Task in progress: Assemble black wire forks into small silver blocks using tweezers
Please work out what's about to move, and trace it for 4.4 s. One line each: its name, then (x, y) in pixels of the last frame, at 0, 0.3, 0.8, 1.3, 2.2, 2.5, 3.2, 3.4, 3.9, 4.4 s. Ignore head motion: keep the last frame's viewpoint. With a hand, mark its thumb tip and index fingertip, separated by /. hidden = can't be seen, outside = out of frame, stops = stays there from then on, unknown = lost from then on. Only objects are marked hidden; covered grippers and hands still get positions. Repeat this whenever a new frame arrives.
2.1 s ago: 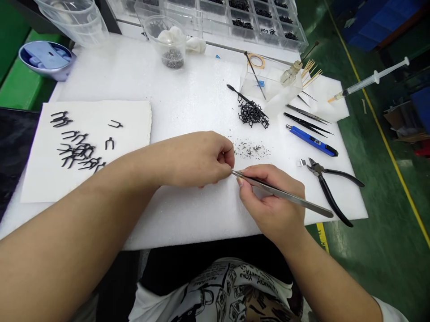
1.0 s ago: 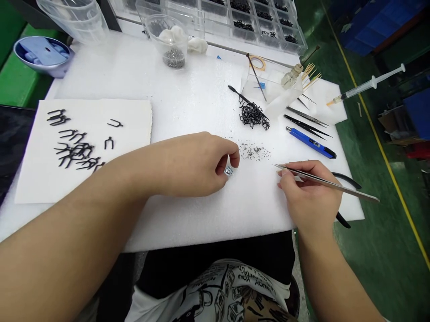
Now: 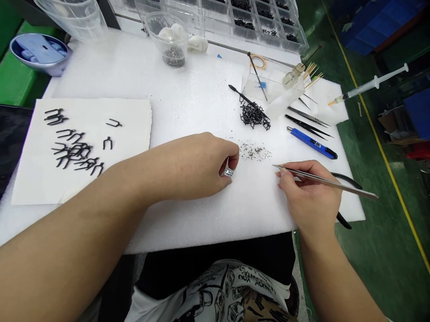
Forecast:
long silver tweezers: (325, 181) (325, 181) (322, 178) (318, 178) (304, 196) (301, 195) (297, 200) (295, 204) (300, 192) (294, 199)
small silver block: (228, 171) (230, 172) (230, 172) (230, 173) (236, 174) stops
left hand: (225, 174)/(228, 175) (228, 175)/(229, 175) (229, 175)/(230, 174) (228, 174)/(229, 174) (236, 174)/(237, 173) (236, 174)/(237, 174) (237, 176)/(237, 176) (237, 175)/(237, 177) (236, 176)/(236, 178) (231, 173)/(239, 177)
right hand: (284, 171)/(285, 167) (284, 171)/(285, 167) (283, 170)/(284, 166) (281, 170)/(282, 165) (254, 189)/(256, 182) (254, 187)/(254, 180) (254, 186)/(253, 180) (254, 187)/(253, 181) (252, 182)/(250, 183) (247, 183)/(246, 182)

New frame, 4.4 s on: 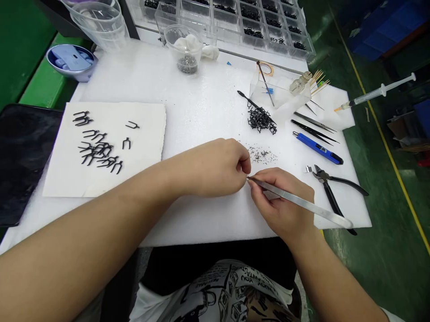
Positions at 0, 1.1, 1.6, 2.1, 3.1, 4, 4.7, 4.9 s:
long silver tweezers: (300, 201) (299, 201) (300, 197) (302, 197) (372, 198) (313, 192) stops
small flat silver piece: (308, 169) (308, 169) (308, 169) (308, 169) (308, 169) (308, 169) (245, 171) (242, 170)
left hand: (239, 175)/(246, 178) (240, 174)/(247, 178) (239, 173)/(246, 177) (241, 175)/(246, 179) (236, 148)/(240, 156) (245, 140)/(238, 147) (238, 175)/(240, 169) (237, 173)/(239, 171)
right hand: (253, 184)/(253, 184) (255, 182)/(254, 182) (255, 182)/(254, 182) (256, 181)/(255, 182) (314, 182)/(301, 186) (318, 175)/(316, 165) (250, 179)/(246, 174) (249, 179)/(246, 174)

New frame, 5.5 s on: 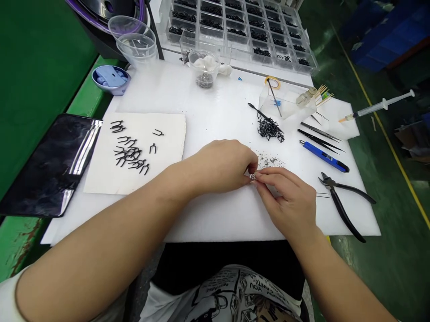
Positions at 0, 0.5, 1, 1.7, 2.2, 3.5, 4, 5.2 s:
long silver tweezers: (321, 195) (321, 195) (321, 195) (364, 93) (353, 101) (341, 122) (327, 125) (291, 145)
small silver block: (251, 178) (252, 177) (252, 177) (252, 177) (252, 177) (252, 177) (252, 177) (255, 143)
small flat silver piece: (254, 176) (288, 170) (309, 164) stops
black wire fork: hidden hidden hidden hidden hidden (294, 136) (281, 139) (264, 147)
left hand: (249, 177)/(249, 176) (248, 178)/(249, 177) (232, 125)/(232, 133) (250, 139)/(252, 136) (263, 138)/(255, 135) (291, 141)/(298, 141) (251, 166)/(258, 150) (253, 149)/(261, 143)
right hand: (259, 181)/(255, 180) (288, 177)/(294, 170) (326, 170)/(326, 169) (321, 118)/(315, 113) (330, 116)/(312, 116) (297, 135)/(285, 149) (286, 138)/(276, 147) (271, 153)/(266, 156)

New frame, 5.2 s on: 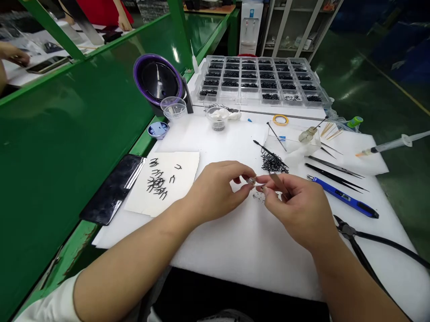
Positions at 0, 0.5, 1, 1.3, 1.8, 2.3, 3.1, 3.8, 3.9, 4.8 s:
small silver block: (251, 181) (252, 188) stops
black wire fork: (259, 185) (257, 190) (257, 191) (257, 192) (256, 191) stops
left hand: (250, 186)/(256, 181) (250, 188)/(255, 188) (249, 190)/(253, 191) (248, 191)/(251, 192) (250, 189)/(248, 195) (250, 191)/(254, 190) stops
right hand: (266, 191)/(261, 193) (261, 194)/(258, 197) (262, 196)/(259, 200) (262, 196)/(258, 199) (261, 196)/(256, 198) (258, 195)/(262, 205) (257, 192)/(255, 195) stops

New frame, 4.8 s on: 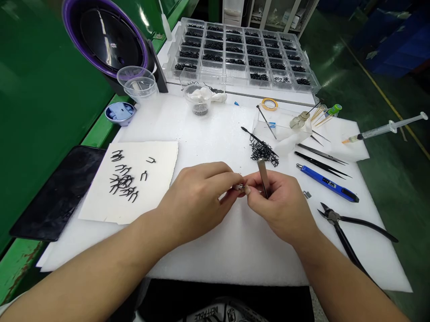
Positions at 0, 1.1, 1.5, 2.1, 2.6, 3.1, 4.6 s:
long silver tweezers: (265, 179) (261, 179) (258, 178) (256, 177) (255, 177) (255, 179) (267, 174)
black wire fork: (243, 188) (241, 188) (241, 188) (241, 187) (241, 187) (240, 187) (242, 172)
left hand: (236, 187)/(244, 184) (237, 188)/(243, 185) (235, 187)/(242, 185) (236, 187)/(243, 185) (235, 186)/(242, 185) (235, 185)/(240, 185) (243, 176)/(241, 184)
right hand: (246, 189)/(243, 194) (244, 189)/(241, 196) (244, 191)/(243, 196) (245, 189)/(243, 194) (246, 190)/(243, 193) (246, 189)/(242, 192) (245, 182)/(242, 180)

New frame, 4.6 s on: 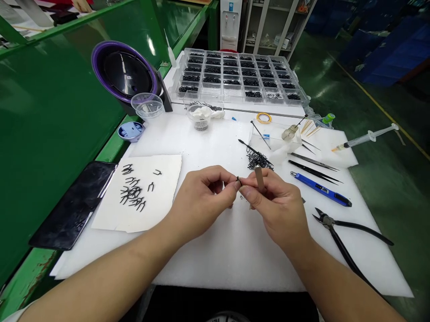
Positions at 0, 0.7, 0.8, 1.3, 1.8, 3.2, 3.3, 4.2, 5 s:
long silver tweezers: (260, 182) (261, 180) (260, 180) (278, 201) (309, 218) (338, 185) (337, 184) (287, 178) (284, 182)
black wire fork: (238, 181) (238, 182) (239, 184) (236, 200) (145, 197) (152, 198) stops
left hand: (240, 184)/(238, 192) (246, 185)/(242, 195) (248, 187)/(247, 197) (243, 200)/(244, 205) (133, 204)/(141, 206) (250, 167)/(247, 171) (249, 166)/(245, 171) (228, 206)/(235, 206) (221, 202)/(224, 209)
right hand: (241, 189)/(238, 187) (238, 192)/(241, 185) (238, 194)/(245, 187) (237, 210)/(254, 189) (279, 199)/(270, 209) (291, 166)/(287, 159) (290, 166)/(286, 160) (258, 182)/(259, 180) (256, 187)/(254, 185)

